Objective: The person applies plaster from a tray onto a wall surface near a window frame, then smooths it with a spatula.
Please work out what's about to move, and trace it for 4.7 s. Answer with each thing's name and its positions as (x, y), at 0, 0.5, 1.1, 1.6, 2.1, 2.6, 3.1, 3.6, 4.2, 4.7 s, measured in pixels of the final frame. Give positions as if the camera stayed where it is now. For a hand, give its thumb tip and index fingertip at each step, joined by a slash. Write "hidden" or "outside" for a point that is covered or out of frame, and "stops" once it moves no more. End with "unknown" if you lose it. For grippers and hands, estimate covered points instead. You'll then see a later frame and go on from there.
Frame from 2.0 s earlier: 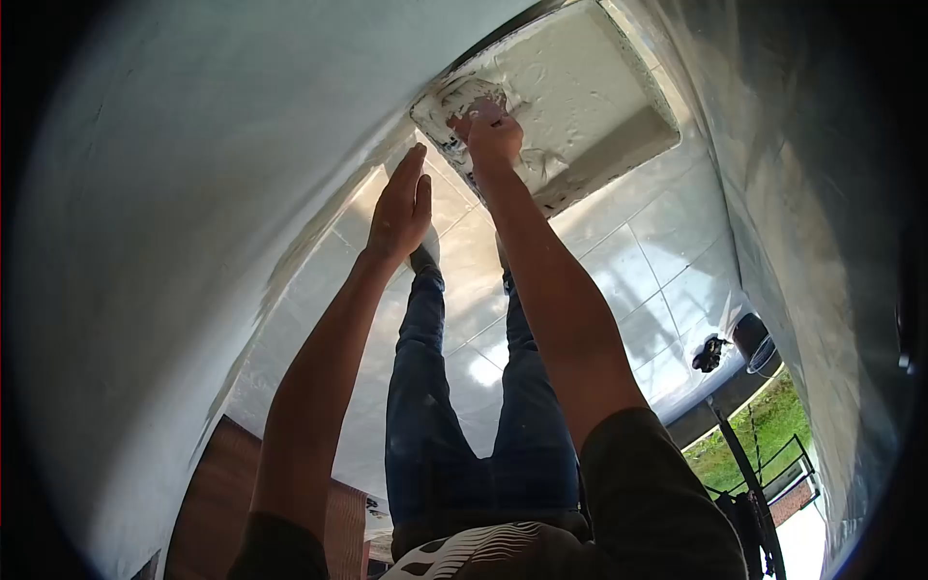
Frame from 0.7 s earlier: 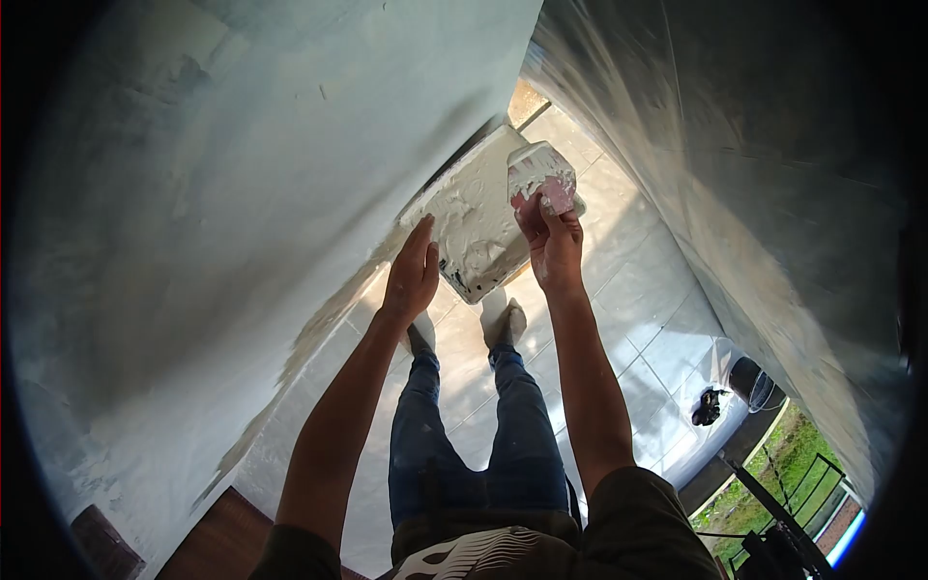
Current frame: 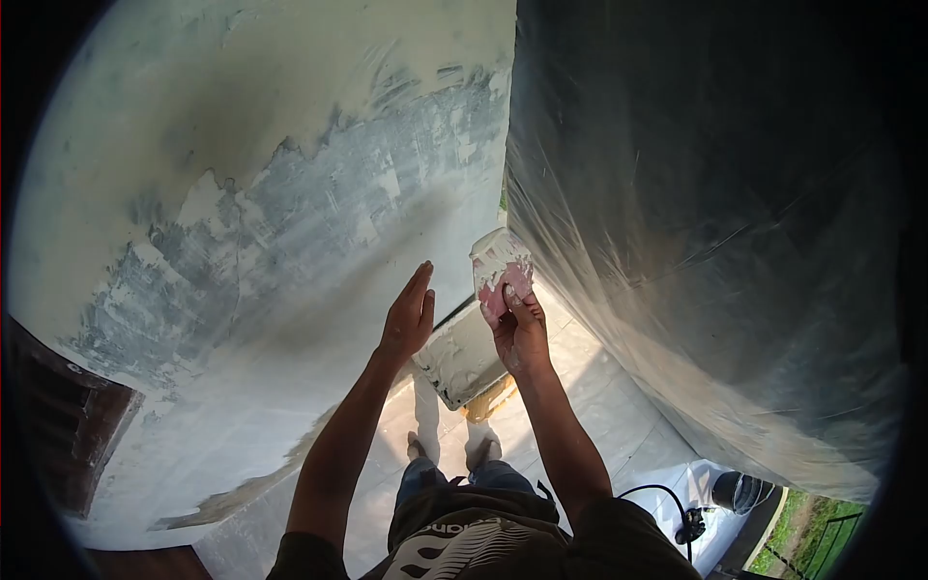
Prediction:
red plastic plaster spatula: (502, 273) (496, 137) (546, 82) (515, 3) (487, 30) (452, 55) (484, 12) outside (507, 2) (503, 29)
left hand: (428, 292)/(427, 266) (390, 130)/(398, 81) unknown
right hand: (508, 291)/(505, 271) (501, 163)/(503, 143) (540, 107)/(537, 94) (510, 30)/(516, 7) (482, 61)/(487, 35) (453, 90)/(453, 60) (476, 44)/(483, 18) (486, 19)/outside (498, 27)/(506, 8) (488, 60)/(500, 38)

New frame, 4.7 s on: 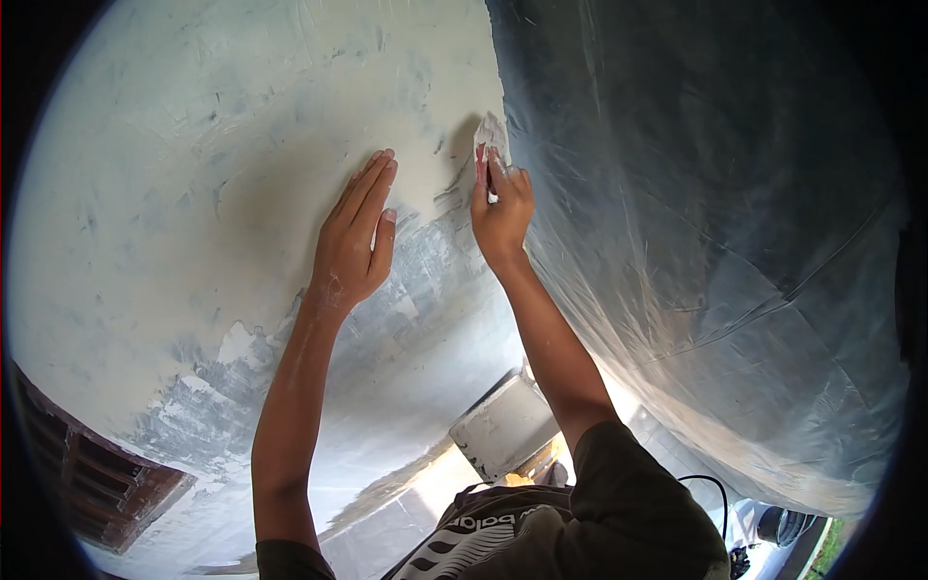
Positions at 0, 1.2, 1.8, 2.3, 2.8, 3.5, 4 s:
red plastic plaster spatula: (490, 144) (473, 182) (451, 196) (471, 159) (466, 158) (451, 150) (490, 119)
right hand: (480, 181)/(488, 154) (463, 213)/(472, 189) (436, 227)/(448, 200) (455, 192)/(470, 168) (454, 192)/(465, 165) (437, 183)/(448, 159) (473, 149)/(483, 127)

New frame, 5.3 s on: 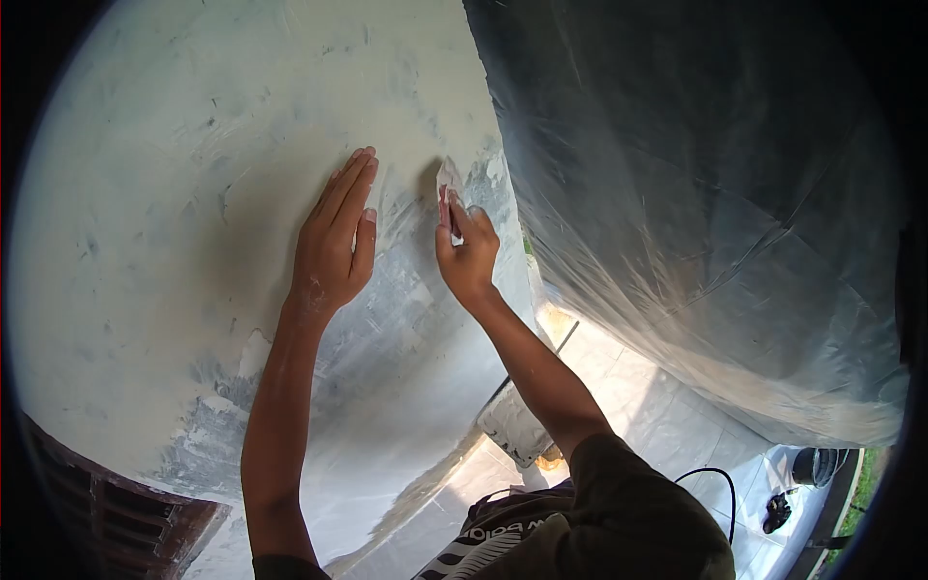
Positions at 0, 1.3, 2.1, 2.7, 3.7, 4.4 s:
red plastic plaster spatula: (450, 190) (447, 212) (475, 174) (446, 223) (455, 240) (489, 162)
left hand: (359, 212)/(372, 162) (342, 201)/(359, 146) (394, 190)/(414, 141) unknown
right hand: (442, 227)/(450, 198) (440, 247)/(446, 221) (461, 203)/(472, 173) (439, 261)/(443, 232) (452, 273)/(455, 242) (483, 197)/(488, 167)

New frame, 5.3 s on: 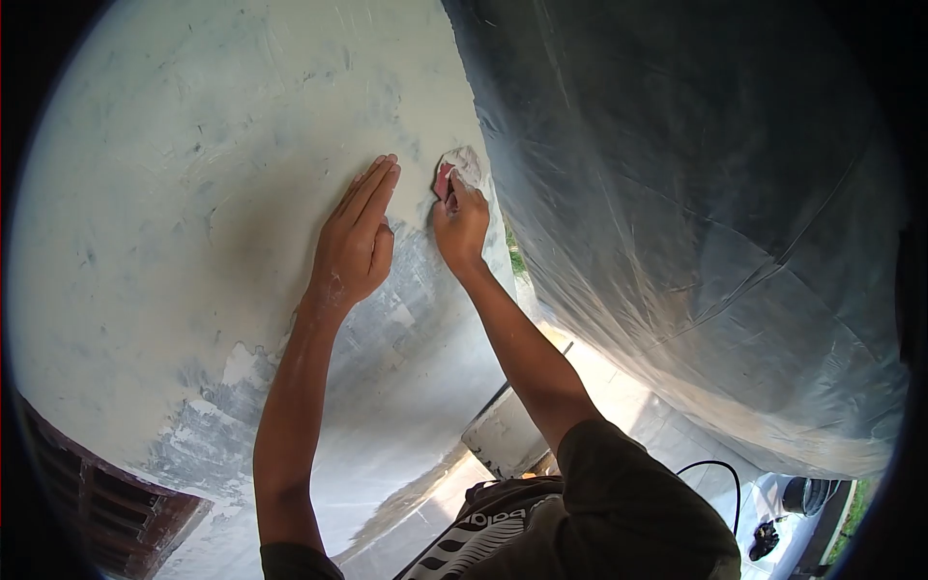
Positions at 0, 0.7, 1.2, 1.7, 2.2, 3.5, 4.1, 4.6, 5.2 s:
red plastic plaster spatula: (455, 174) (406, 261) (459, 198) (458, 196) (459, 192) (519, 433) (499, 445) (490, 439) (481, 432)
right hand: (443, 203)/(450, 174) (391, 296)/(392, 271) (446, 225)/(452, 199) (441, 225)/(450, 200) (445, 217)/(453, 188) (530, 440)/(523, 429) (503, 450)/(502, 444) (490, 442)/(488, 444) (480, 433)/(481, 437)

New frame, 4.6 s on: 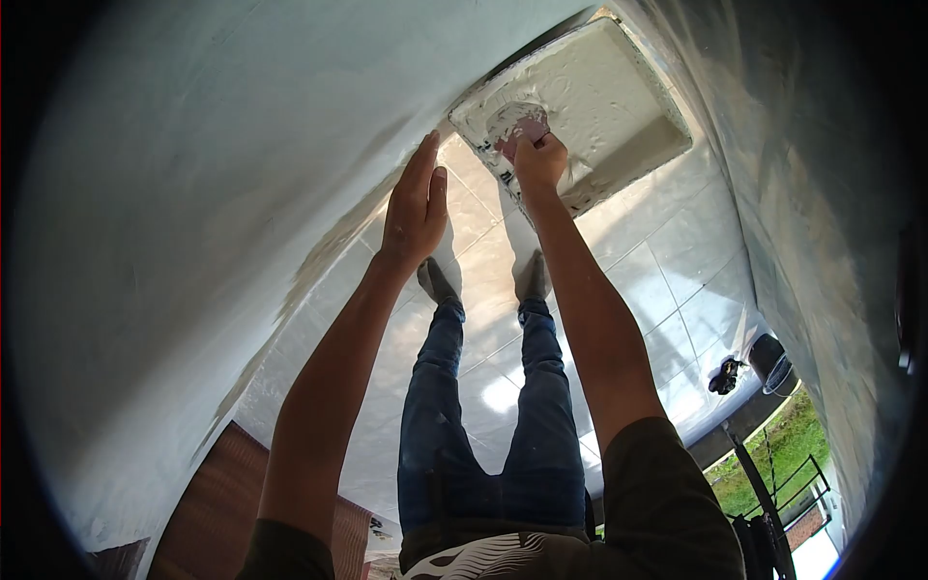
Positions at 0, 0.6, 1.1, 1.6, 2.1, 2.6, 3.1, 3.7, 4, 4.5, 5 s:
red plastic plaster spatula: (518, 129) (497, 111) (515, 92) (543, 72) (539, 77) (561, 68) (574, 61) (542, 99) (480, 145) (535, 123) (471, 173)
right hand: (518, 135)/(512, 138) (496, 111)/(495, 121) (511, 97)/(511, 105) (541, 80)/(536, 86) (539, 81)/(536, 89) (559, 72)/(558, 77) (566, 66)/(563, 72) (544, 119)/(538, 112) (493, 150)/(478, 144) (537, 126)/(532, 135) (481, 195)/(481, 194)

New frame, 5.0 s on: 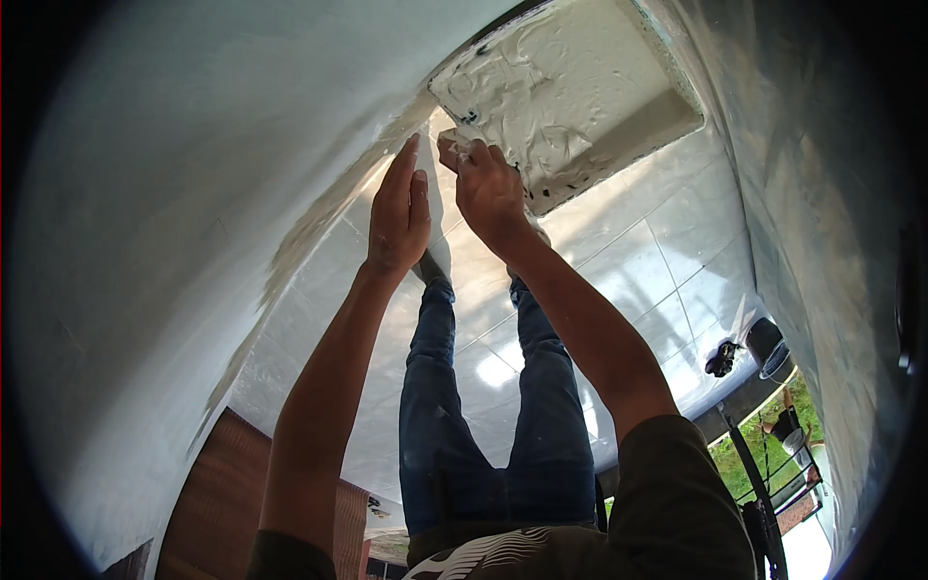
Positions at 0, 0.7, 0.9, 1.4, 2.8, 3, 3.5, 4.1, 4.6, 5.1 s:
red plastic plaster spatula: (455, 148) (501, 172) (489, 171) (484, 207) (515, 166) (507, 167) (494, 132) (506, 90) (485, 89) (510, 73)
left hand: (420, 173)/(414, 138) (416, 183)/(411, 148) (412, 191)/(408, 155) (392, 193)/(392, 160) (412, 199)/(408, 163) unknown
right hand: (467, 173)/(467, 171) (500, 181)/(500, 176) (487, 181)/(483, 177) (481, 215)/(476, 208) (530, 173)/(532, 180) (522, 173)/(522, 178) (510, 144)/(509, 142) (509, 97)/(503, 95) (488, 95)/(486, 88) (512, 84)/(514, 69)

